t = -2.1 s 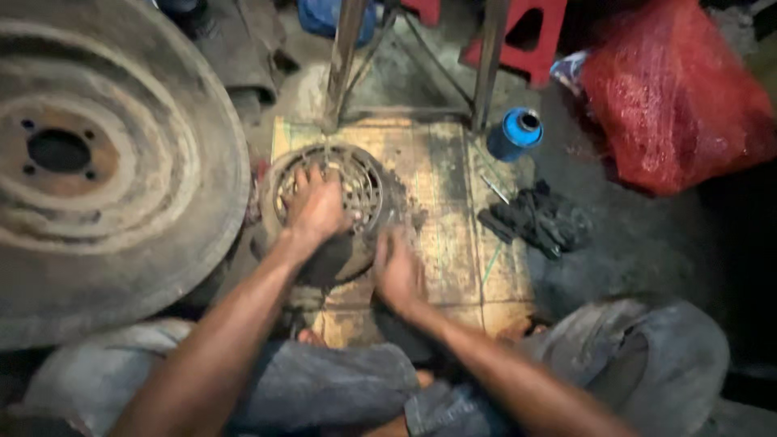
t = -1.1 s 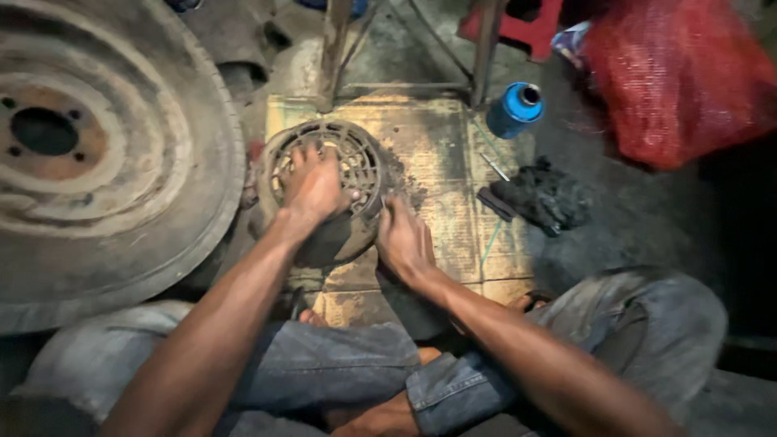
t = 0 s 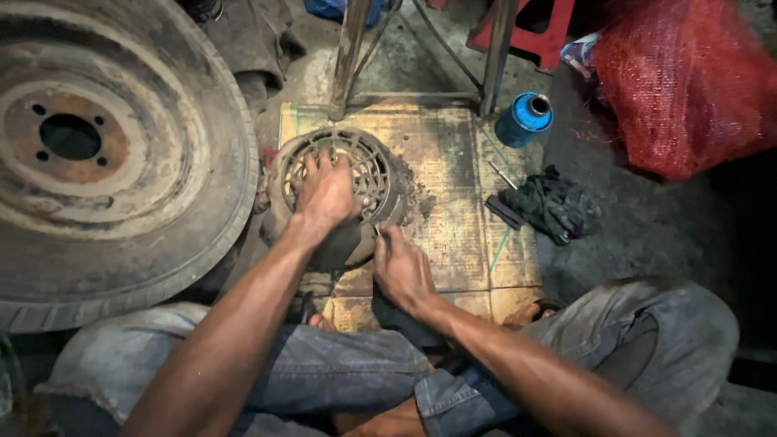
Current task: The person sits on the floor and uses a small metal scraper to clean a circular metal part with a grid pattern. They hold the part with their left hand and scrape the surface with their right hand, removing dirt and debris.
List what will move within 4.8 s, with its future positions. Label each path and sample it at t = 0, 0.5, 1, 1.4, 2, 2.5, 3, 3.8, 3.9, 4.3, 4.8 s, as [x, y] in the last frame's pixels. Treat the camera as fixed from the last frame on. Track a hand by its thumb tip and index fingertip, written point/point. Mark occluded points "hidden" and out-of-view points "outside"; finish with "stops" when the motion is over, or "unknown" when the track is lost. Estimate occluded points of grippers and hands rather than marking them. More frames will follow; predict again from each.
small metal scraper: [379, 229] [379, 232] [383, 236] [400, 209] [390, 221] [396, 225] [386, 227] [379, 238] [380, 235] [374, 245] [383, 241]
right hand: [381, 236]/[383, 222] [382, 232]/[385, 224] [387, 241]/[389, 229] [397, 215]/[398, 216] [395, 237]/[397, 238] [401, 246]/[400, 239] [391, 241]/[388, 225] [385, 249]/[381, 238] [384, 242]/[380, 228] [381, 253]/[378, 240] [386, 245]/[388, 236]

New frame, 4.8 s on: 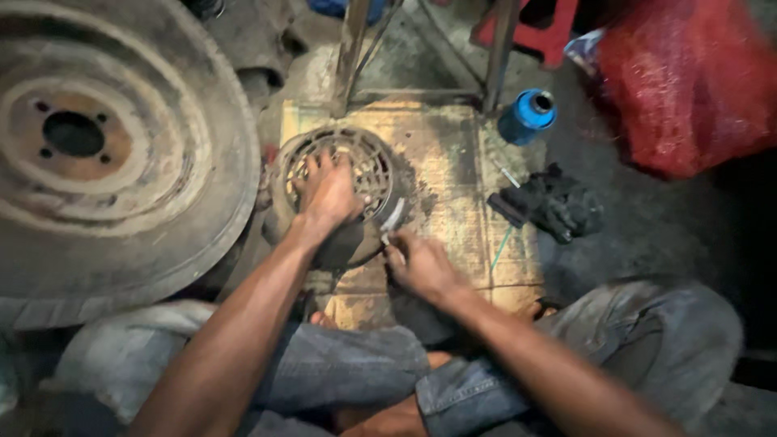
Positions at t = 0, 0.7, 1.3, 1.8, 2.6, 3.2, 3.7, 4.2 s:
small metal scraper: [387, 239] [396, 241] [396, 238] [406, 230] [409, 205] [389, 220] [402, 217] [404, 214]
right hand: [391, 242]/[392, 234] [396, 244]/[400, 239] [395, 244]/[400, 237] [403, 231]/[406, 230] [406, 204]/[412, 199] [391, 227]/[392, 217] [402, 228]/[406, 209] [407, 215]/[402, 201]

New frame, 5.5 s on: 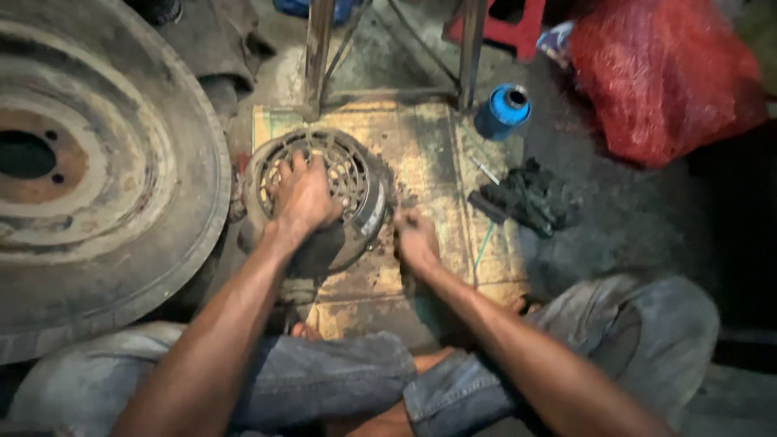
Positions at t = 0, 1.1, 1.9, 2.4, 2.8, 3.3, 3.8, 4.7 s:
small metal scraper: [396, 214] [394, 217] [380, 245] [391, 242] [376, 248] [377, 248] [384, 246] [383, 244]
right hand: [396, 219]/[396, 234] [396, 212]/[397, 208] [382, 253]/[383, 252] [389, 239]/[391, 247] [378, 257]/[380, 249] [378, 254]/[383, 244] [386, 241]/[385, 245] [382, 245]/[385, 242]

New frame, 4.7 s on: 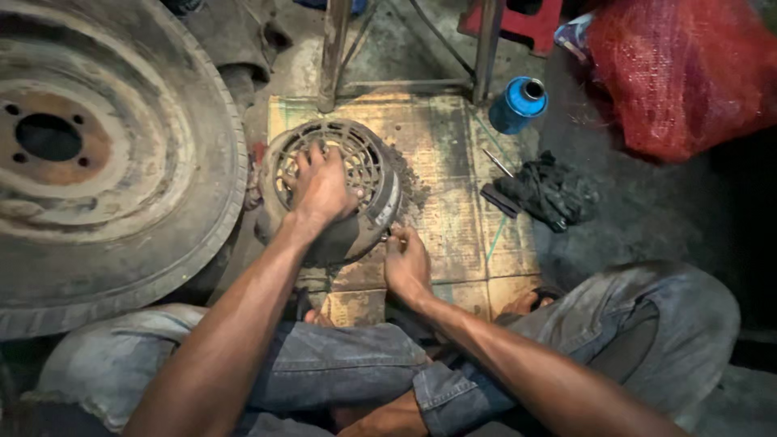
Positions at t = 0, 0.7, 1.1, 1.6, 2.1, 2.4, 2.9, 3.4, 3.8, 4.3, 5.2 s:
small metal scraper: [393, 237] [389, 232] [390, 227] [389, 227] [393, 227] [391, 228] [400, 219] [381, 229] [399, 197] [402, 190] [403, 214]
left hand: [357, 199]/[333, 155] [357, 198]/[331, 154] [355, 197]/[330, 149] [357, 197]/[331, 153] [359, 194]/[329, 148] [357, 195]/[329, 145] [354, 200]/[330, 150] [357, 197]/[328, 152] [358, 202]/[331, 153] [347, 214]/[342, 158] [332, 217]/[366, 156]
right hand: [392, 237]/[396, 234] [387, 240]/[392, 229] [387, 238]/[392, 226] [387, 237]/[392, 226] [389, 237]/[393, 225] [390, 235]/[395, 223] [395, 218]/[399, 214] [384, 236]/[389, 229] [394, 211]/[399, 202] [402, 197]/[406, 189] [403, 215]/[405, 203]

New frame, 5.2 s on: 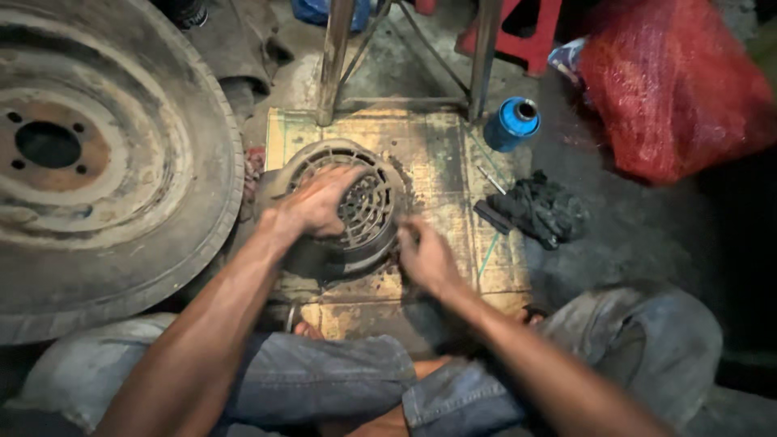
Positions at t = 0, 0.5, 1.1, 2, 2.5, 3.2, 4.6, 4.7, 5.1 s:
small metal scraper: [402, 225] [403, 171] [408, 205] [398, 176] [404, 202] [401, 173] [407, 188] [414, 202] [414, 231]
right hand: [403, 225]/[404, 213] [410, 201]/[406, 192] [414, 211]/[409, 200] [410, 189]/[402, 178] [409, 212]/[402, 199] [409, 197]/[402, 184] [415, 197]/[409, 191] [415, 208]/[413, 203] [412, 226]/[404, 233]

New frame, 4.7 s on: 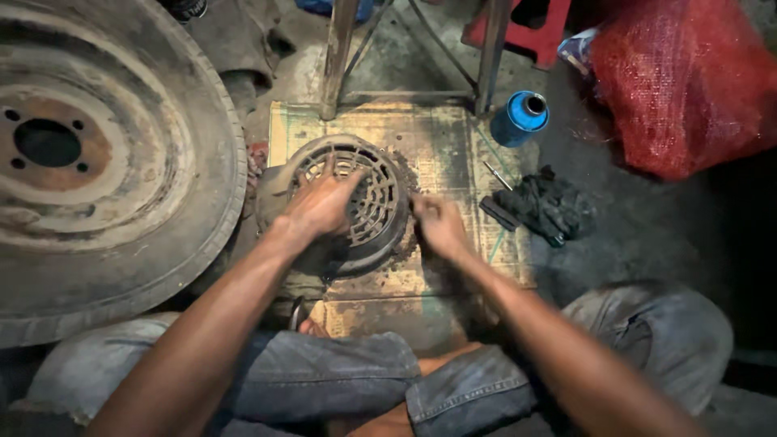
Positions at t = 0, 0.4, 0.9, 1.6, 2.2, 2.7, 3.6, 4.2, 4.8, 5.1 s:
small metal scraper: [415, 200] [414, 229] [408, 230] [399, 251] [400, 249] [400, 248] [400, 246] [396, 252] [400, 247] [408, 236]
right hand: [416, 206]/[413, 201] [412, 224]/[405, 231] [408, 238]/[405, 247] [404, 261]/[399, 255] [399, 258]/[401, 250] [399, 250]/[400, 244] [406, 249]/[406, 252] [403, 273]/[400, 251] [403, 263]/[403, 250] [409, 245]/[401, 246]

